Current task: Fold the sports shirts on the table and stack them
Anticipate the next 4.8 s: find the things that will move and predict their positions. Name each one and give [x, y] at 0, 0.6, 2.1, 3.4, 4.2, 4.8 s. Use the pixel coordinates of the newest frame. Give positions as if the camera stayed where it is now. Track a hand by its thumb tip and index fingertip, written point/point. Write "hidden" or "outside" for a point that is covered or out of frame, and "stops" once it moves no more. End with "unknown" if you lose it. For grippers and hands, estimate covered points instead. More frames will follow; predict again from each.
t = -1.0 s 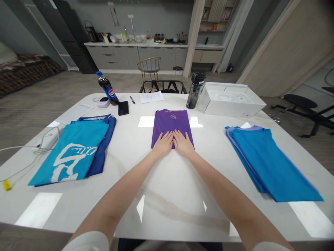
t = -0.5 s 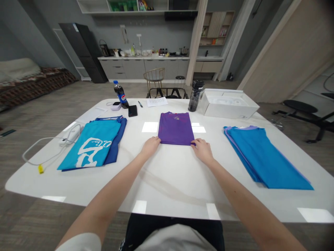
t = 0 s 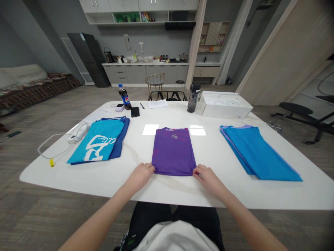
purple sports shirt: [174, 151] [173, 162] [271, 152] [253, 153] stops
turquoise shirt with white print: [99, 141] [99, 141] [202, 120] [133, 135] [158, 132] [184, 155]
left hand: [152, 170]/[153, 173] [156, 141]/[152, 136] [255, 117]/[256, 117] [106, 128]/[107, 129] [163, 130]/[162, 128] [197, 139]/[192, 134]
right hand: [195, 173]/[194, 176] [187, 145]/[190, 142] [327, 126]/[328, 127] [167, 131]/[168, 132] [184, 136]/[182, 131] [192, 159]/[192, 164]

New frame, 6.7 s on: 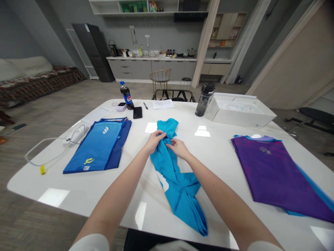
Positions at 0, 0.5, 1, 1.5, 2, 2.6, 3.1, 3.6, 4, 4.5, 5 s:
turquoise shirt with white print: [175, 171] [172, 158] [173, 158] [175, 156] [176, 160] [183, 148] [184, 147] [180, 148] [175, 152] [181, 163] [181, 167]
left hand: [165, 132]/[163, 134] [137, 139]/[134, 134] [144, 130]/[142, 130] [145, 133]/[147, 128] [147, 126]/[146, 126] [169, 127]/[169, 124] [187, 152]/[190, 145] [166, 172]/[175, 173] [164, 195]/[165, 189] [157, 205]/[154, 202] [162, 198]/[162, 192]
right hand: [168, 145]/[170, 144] [204, 151]/[205, 154] [184, 140]/[185, 140] [214, 138]/[215, 136] [208, 133]/[210, 135] [198, 128]/[200, 125] [198, 153]/[201, 150] [190, 178]/[187, 177] [189, 186]/[184, 183] [240, 209]/[237, 206] [219, 207]/[217, 201]

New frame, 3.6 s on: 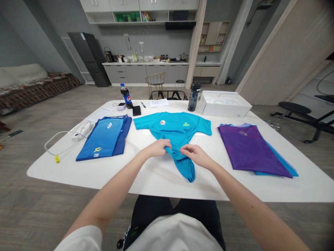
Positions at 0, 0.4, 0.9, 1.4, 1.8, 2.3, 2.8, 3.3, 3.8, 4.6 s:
turquoise shirt with white print: [175, 136] [171, 141] [177, 149] [177, 152] [177, 157] [177, 157] [177, 157] [176, 154] [177, 155] [180, 152]
left hand: [164, 151]/[171, 152] [163, 168]/[163, 165] [158, 176]/[156, 175] [161, 169]/[161, 167] [161, 165]/[160, 154] [164, 141]/[161, 135] [148, 121]/[144, 120] unknown
right hand: [182, 151]/[180, 152] [182, 161]/[179, 160] [221, 174]/[220, 173] [205, 171]/[204, 170] [204, 160]/[206, 155] [192, 142]/[194, 137] [209, 121]/[211, 120] [209, 119]/[212, 119] [196, 121]/[198, 119] [215, 120]/[216, 121]

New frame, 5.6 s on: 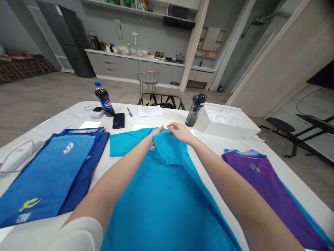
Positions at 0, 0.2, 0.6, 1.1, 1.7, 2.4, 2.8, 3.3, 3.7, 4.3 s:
turquoise shirt with white print: [167, 190] [163, 190] [164, 190] [158, 188] [158, 180] [158, 179] [163, 180] [165, 182] [169, 182] [168, 187]
left hand: [163, 126]/[164, 131] [159, 143]/[156, 140] [156, 141]/[158, 139] [140, 134]/[141, 130] [128, 132]/[128, 131] [150, 127]/[153, 130] [152, 135]/[154, 132] [151, 128]/[151, 129] [154, 131]/[153, 132] [161, 138]/[162, 135]
right hand: [171, 129]/[168, 129] [176, 136]/[172, 130] [179, 131]/[179, 131] [166, 136]/[168, 135] [142, 133]/[143, 130] [155, 124]/[155, 127] [161, 141]/[165, 142] [166, 133]/[166, 135] [166, 140]/[170, 141] [174, 140]/[179, 145]

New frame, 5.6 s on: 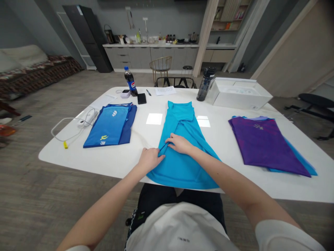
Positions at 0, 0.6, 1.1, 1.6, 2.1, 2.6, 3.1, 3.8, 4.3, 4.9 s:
turquoise shirt with white print: [182, 146] [184, 146] [187, 147] [184, 145] [183, 144] [183, 145] [184, 143] [184, 122] [183, 123] [182, 118]
left hand: [164, 155]/[158, 156] [191, 184]/[188, 179] [198, 139]/[200, 139] [184, 154]/[189, 155] [193, 175]/[194, 173] [184, 172]/[187, 170] [158, 174]/[169, 182] [173, 113]/[173, 117] [171, 110]/[171, 110] [170, 100]/[170, 101]
right hand: [169, 145]/[166, 142] [190, 150]/[185, 149] [225, 169]/[227, 170] [196, 183]/[196, 179] [198, 174]/[196, 174] [191, 172]/[189, 170] [213, 180]/[208, 182] [200, 114]/[200, 121] [197, 112]/[197, 115] [194, 101]/[194, 105]

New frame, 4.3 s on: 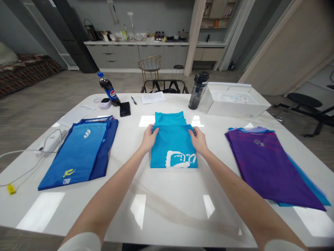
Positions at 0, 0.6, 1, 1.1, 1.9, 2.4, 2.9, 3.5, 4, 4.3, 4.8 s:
turquoise shirt with white print: [173, 142] [172, 133] [173, 133] [171, 132] [171, 132] [171, 132] [171, 132] [172, 136] [173, 180] [173, 182] [172, 174]
left hand: [158, 128]/[158, 127] [158, 112]/[158, 113] [165, 113]/[165, 109] [169, 116]/[169, 113] [171, 129]/[170, 123] [170, 137]/[168, 131] [167, 155]/[164, 143] [151, 159]/[153, 156] [143, 213]/[146, 212] [149, 185]/[150, 179] [156, 148]/[152, 142]
right hand: [190, 129]/[189, 130] [186, 112]/[186, 116] [179, 112]/[179, 109] [173, 115]/[173, 112] [172, 128]/[172, 123] [175, 137]/[176, 131] [183, 153]/[185, 143] [195, 157]/[194, 155] [206, 218]/[205, 218] [199, 189]/[198, 183] [187, 149]/[189, 143]

